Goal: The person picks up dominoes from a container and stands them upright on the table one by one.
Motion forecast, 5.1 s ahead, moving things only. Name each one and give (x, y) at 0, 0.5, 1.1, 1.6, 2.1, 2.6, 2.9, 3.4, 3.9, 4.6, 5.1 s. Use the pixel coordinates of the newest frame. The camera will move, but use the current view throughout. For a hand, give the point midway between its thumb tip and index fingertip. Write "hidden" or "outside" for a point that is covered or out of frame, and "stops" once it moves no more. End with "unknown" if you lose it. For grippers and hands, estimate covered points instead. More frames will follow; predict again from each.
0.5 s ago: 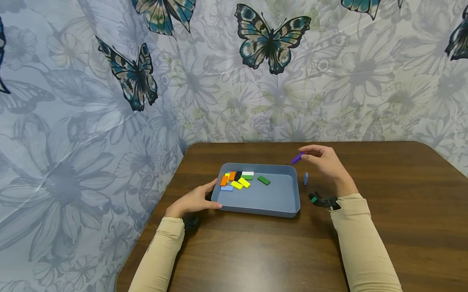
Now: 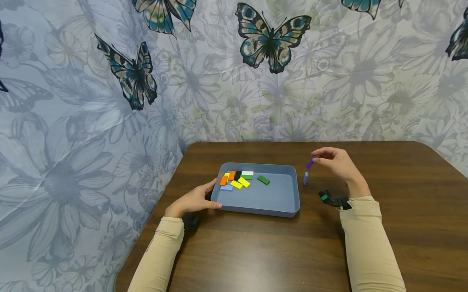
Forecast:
purple domino: (312, 162) (315, 169) (312, 176) stops
right hand: (314, 157) (317, 163) (312, 174) (311, 177) (313, 174) (308, 161) (290, 163) (263, 170) (264, 178) (266, 182) (265, 184)

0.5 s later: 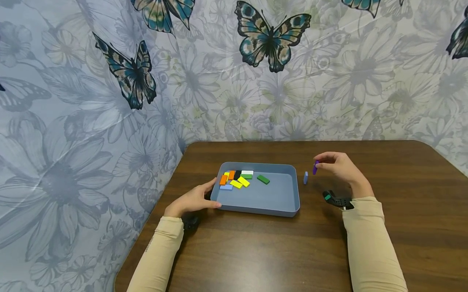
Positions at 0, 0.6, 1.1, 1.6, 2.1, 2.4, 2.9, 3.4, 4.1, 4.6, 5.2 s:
purple domino: (315, 168) (312, 175) stops
right hand: (317, 163) (312, 173) (311, 176) (313, 173) (308, 161) (290, 162) (263, 169) (264, 178) (266, 181) (265, 183) (266, 185)

